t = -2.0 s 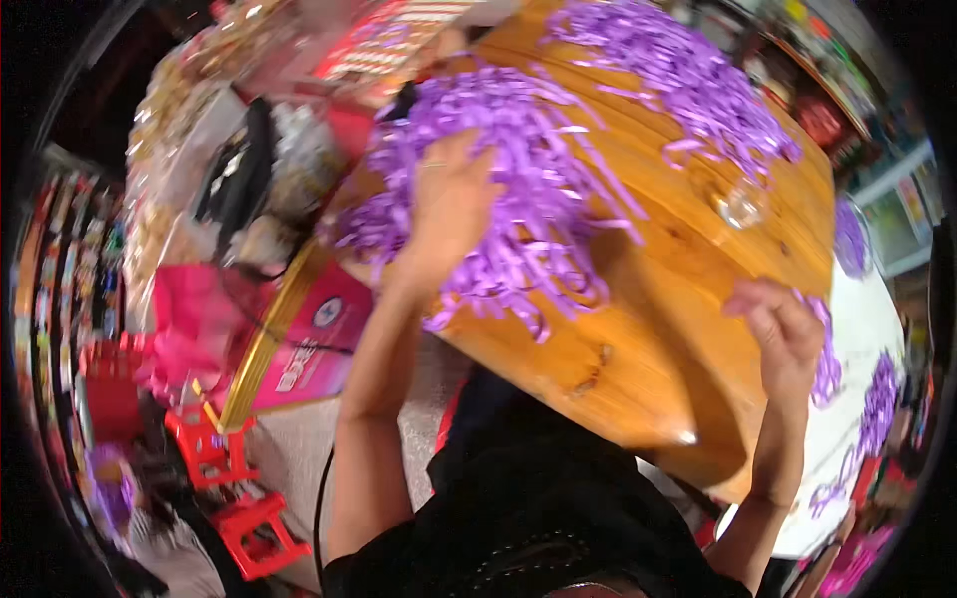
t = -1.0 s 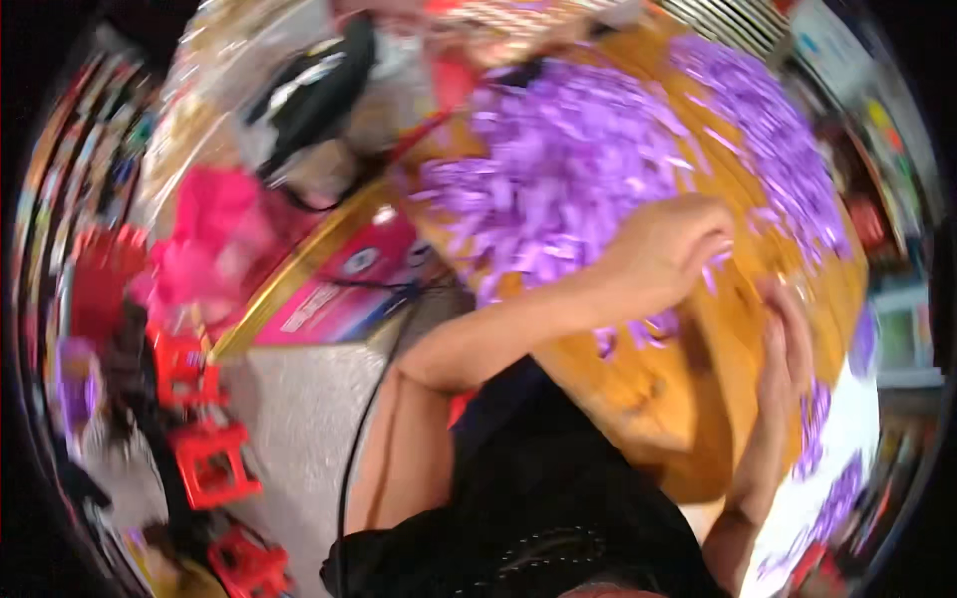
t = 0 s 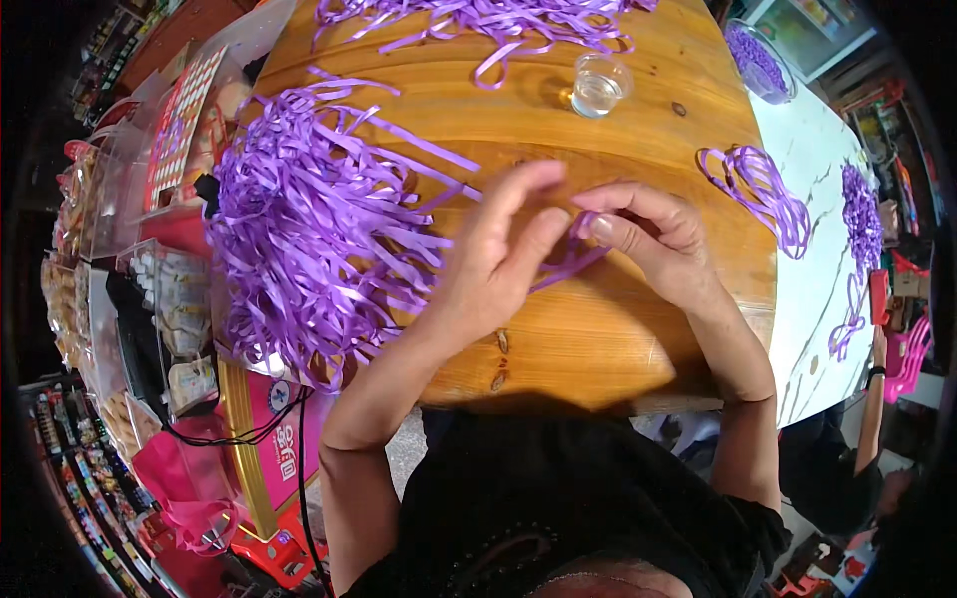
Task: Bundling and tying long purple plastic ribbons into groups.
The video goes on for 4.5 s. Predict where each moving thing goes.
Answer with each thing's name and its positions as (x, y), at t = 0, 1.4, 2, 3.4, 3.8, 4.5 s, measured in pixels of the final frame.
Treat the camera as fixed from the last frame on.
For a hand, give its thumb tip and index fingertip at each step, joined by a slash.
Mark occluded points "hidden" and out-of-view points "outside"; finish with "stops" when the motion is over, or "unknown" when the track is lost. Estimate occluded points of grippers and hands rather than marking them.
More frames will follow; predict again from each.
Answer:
purple ribbon strand: (574, 260) (579, 216) (545, 179) (543, 189) (549, 200) (543, 179)
left hand: (557, 217)/(548, 166) (583, 225)/(585, 190) (527, 192)/(524, 184) (533, 198)/(532, 192) (535, 193)/(532, 181) (546, 199)/(538, 179)
right hand: (597, 227)/(578, 208) (600, 226)/(590, 206) (617, 63)/(605, 49) (578, 200)/(573, 178) (569, 218)/(565, 207) (562, 203)/(547, 180)

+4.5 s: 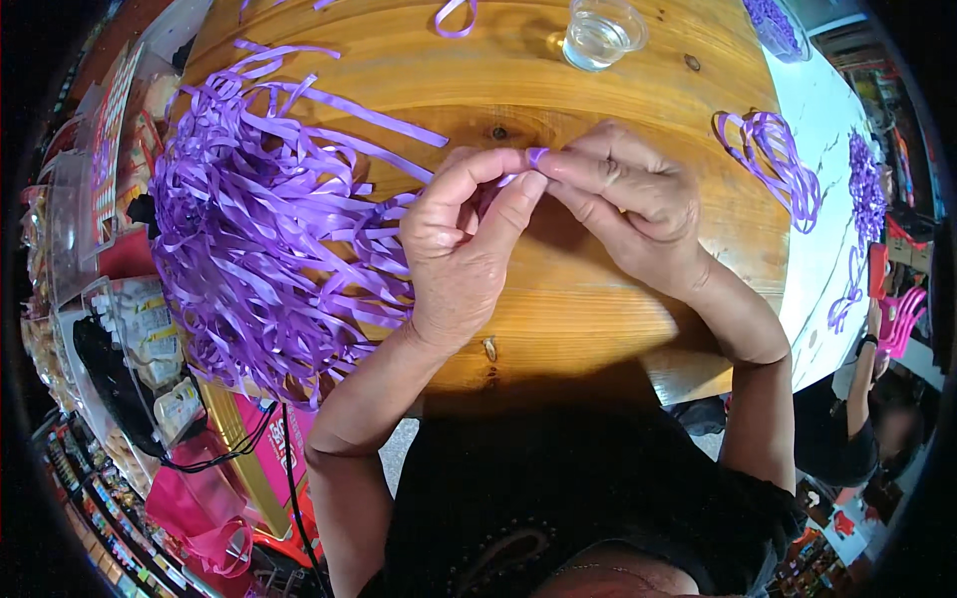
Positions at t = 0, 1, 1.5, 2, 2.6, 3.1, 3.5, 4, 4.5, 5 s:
purple ribbon strand: (534, 158) (535, 195) (533, 187) (531, 179) (540, 178) (566, 260) (560, 262) (552, 259) stops
left hand: (538, 184)/(527, 159) (537, 190)/(538, 176) (549, 206)/(547, 197) (531, 182)/(528, 174) (534, 186)/(535, 172) (516, 187)/(538, 185) (513, 188)/(527, 194) (543, 203)/(546, 186) (537, 207)/(538, 182) (526, 193)/(525, 178)
right hand: (559, 187)/(541, 162) (571, 212)/(545, 170) (584, 231)/(563, 196) (566, 190)/(575, 162) (561, 191)/(555, 185) (560, 195)/(558, 170) (561, 199)/(563, 181) (581, 193)/(581, 189) (584, 185)/(581, 180) (592, 165)/(585, 136)

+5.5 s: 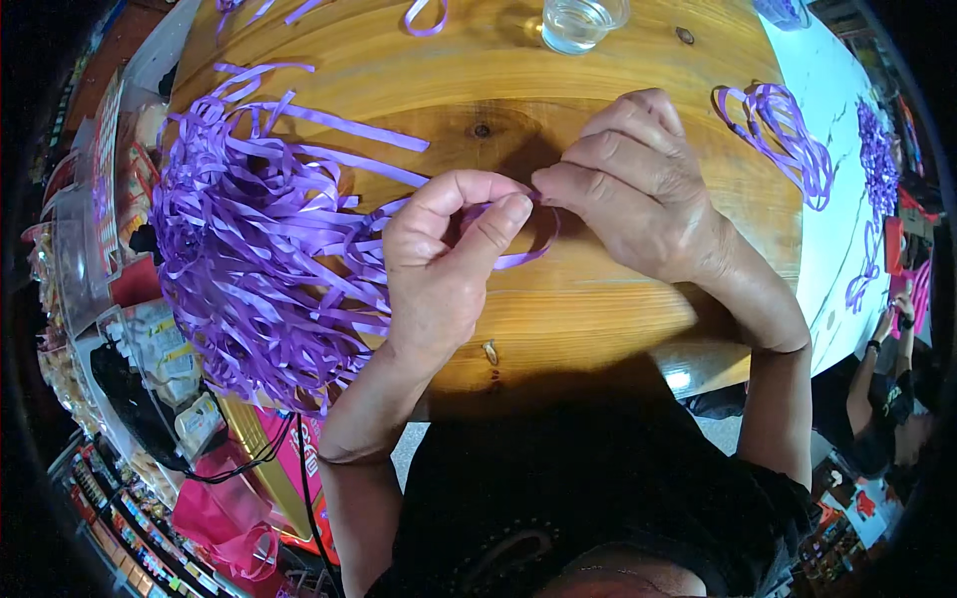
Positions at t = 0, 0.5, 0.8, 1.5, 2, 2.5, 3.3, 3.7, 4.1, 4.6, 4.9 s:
purple ribbon strand: (529, 256) (513, 253) (535, 233) (606, 190) (640, 196) (535, 185) (573, 182) (582, 197) (580, 196) (577, 206) (590, 188)
left hand: (520, 204)/(516, 189) (489, 199)/(479, 179) (516, 252)/(511, 229) (158, 259)/(165, 257) (617, 226)/(617, 191) (427, 177)/(420, 141) (553, 192)/(553, 180) (568, 200)/(569, 188) (552, 196)/(554, 184) (553, 190)/(552, 183) (574, 192)/(568, 173)
right hand: (570, 205)/(552, 176) (551, 193)/(540, 135) (493, 292)/(451, 214) (667, 191)/(649, 164) (645, 213)/(623, 174) (628, 197)/(611, 176) (652, 177)/(646, 145) (610, 221)/(607, 183) (616, 212)/(608, 193) (607, 230)/(597, 220) (611, 220)/(595, 194)

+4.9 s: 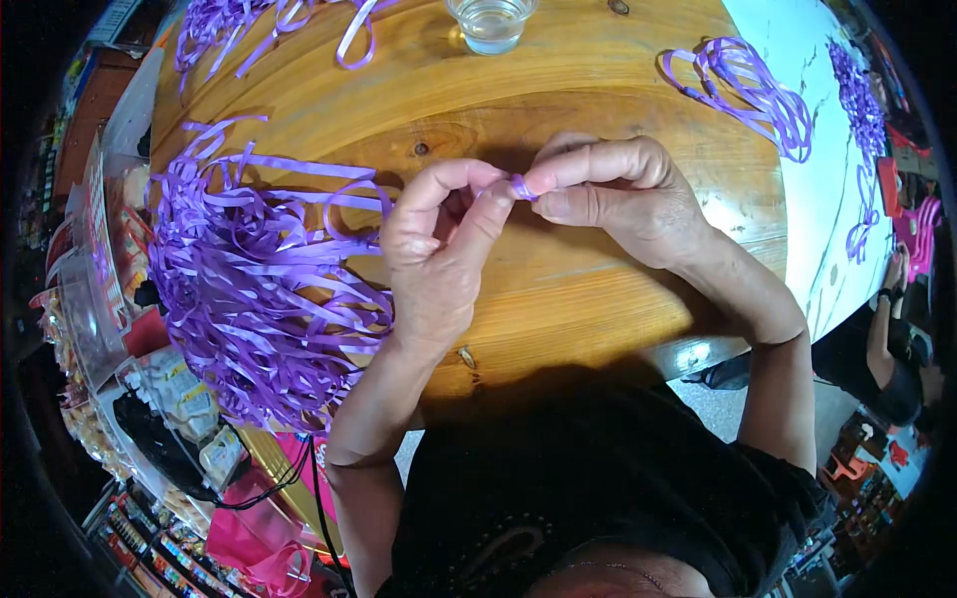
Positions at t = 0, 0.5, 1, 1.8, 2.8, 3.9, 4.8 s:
purple ribbon strand: (522, 187) (525, 187) (521, 190) (543, 224) (518, 192) stops
left hand: (509, 194)/(497, 177) (533, 210)/(520, 191) (518, 205)/(515, 185) (536, 223)/(535, 217) (518, 205)/(514, 189) (511, 210)/(508, 190) (499, 210)/(508, 192)
right hand: (549, 215)/(524, 193) (545, 198)/(536, 190) (534, 219)/(510, 180) (585, 226)/(565, 188) (544, 204)/(542, 197) stops

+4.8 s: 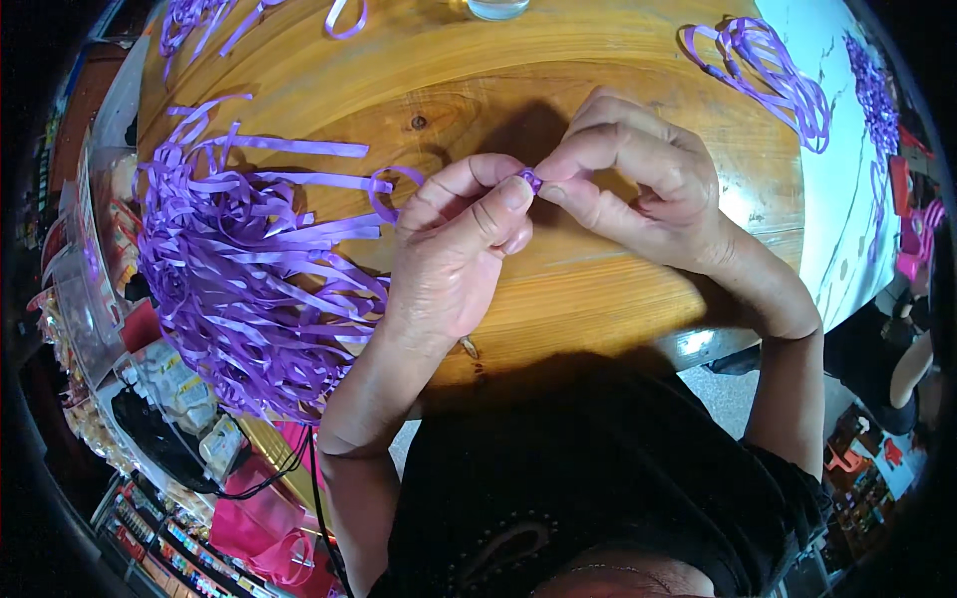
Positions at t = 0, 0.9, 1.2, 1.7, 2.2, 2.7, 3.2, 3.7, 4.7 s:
purple ribbon strand: (529, 179) (540, 174) (396, 173) (521, 161) (517, 172) (528, 156) (528, 161) (535, 180) (532, 173)
left hand: (507, 192)/(517, 171) (523, 191)/(523, 170) (528, 191)/(534, 177) (491, 177)/(485, 163) (487, 176)/(483, 157) (518, 173)/(509, 156) (542, 184)/(528, 163) (536, 192)/(534, 178) (534, 193)/(526, 172)
right hand: (558, 182)/(558, 171) (585, 159)/(590, 154) (558, 221)/(535, 169) (606, 148)/(592, 96) (568, 181)/(556, 160) (564, 192)/(530, 162) (558, 180)/(541, 153) (565, 184)/(540, 166) (567, 196)/(570, 197)

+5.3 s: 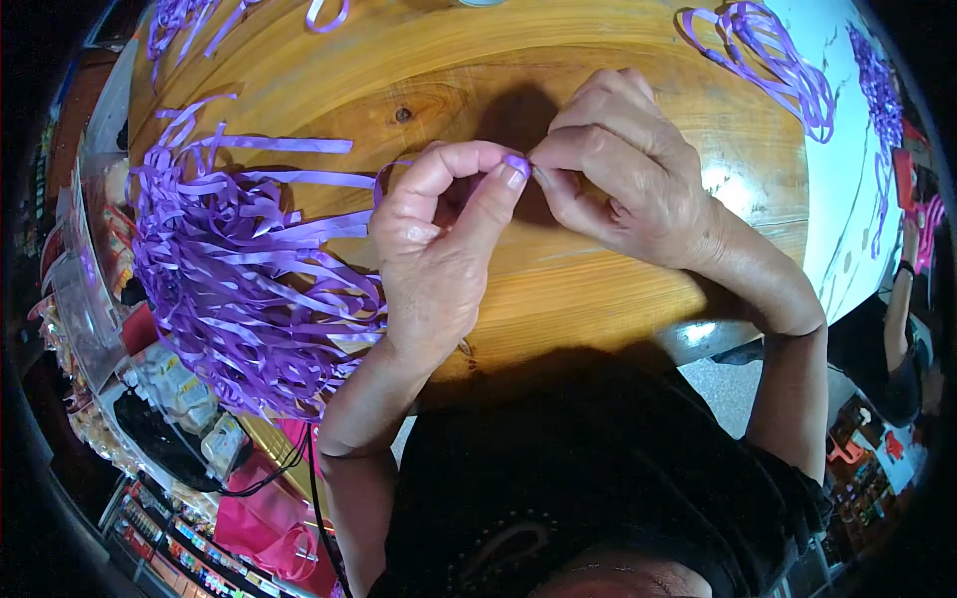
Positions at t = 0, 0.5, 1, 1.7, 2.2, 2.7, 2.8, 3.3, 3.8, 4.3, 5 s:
purple ribbon strand: (516, 164) (520, 170) (518, 162) (514, 162) (518, 167) (522, 185) (515, 186) (523, 174) (544, 197) (515, 173) (405, 174)
left hand: (519, 174)/(510, 157) (519, 176)/(513, 160) (513, 173)/(507, 158) (510, 180)/(508, 166) (516, 185)/(511, 170) (538, 196)/(536, 177) (532, 198)/(531, 177) (521, 189)/(516, 162) (527, 199)/(525, 185) (489, 187)/(486, 174) (382, 249)/(375, 223)
right hand: (551, 159)/(554, 155) (553, 170)/(538, 140) (553, 171)/(551, 158) (547, 165)/(549, 140) (555, 180)/(549, 161) (583, 166)/(580, 160) (582, 165)/(578, 159) (573, 159)/(560, 134) (566, 214)/(560, 175) (582, 180)/(562, 112) (773, 31)/(749, 4)

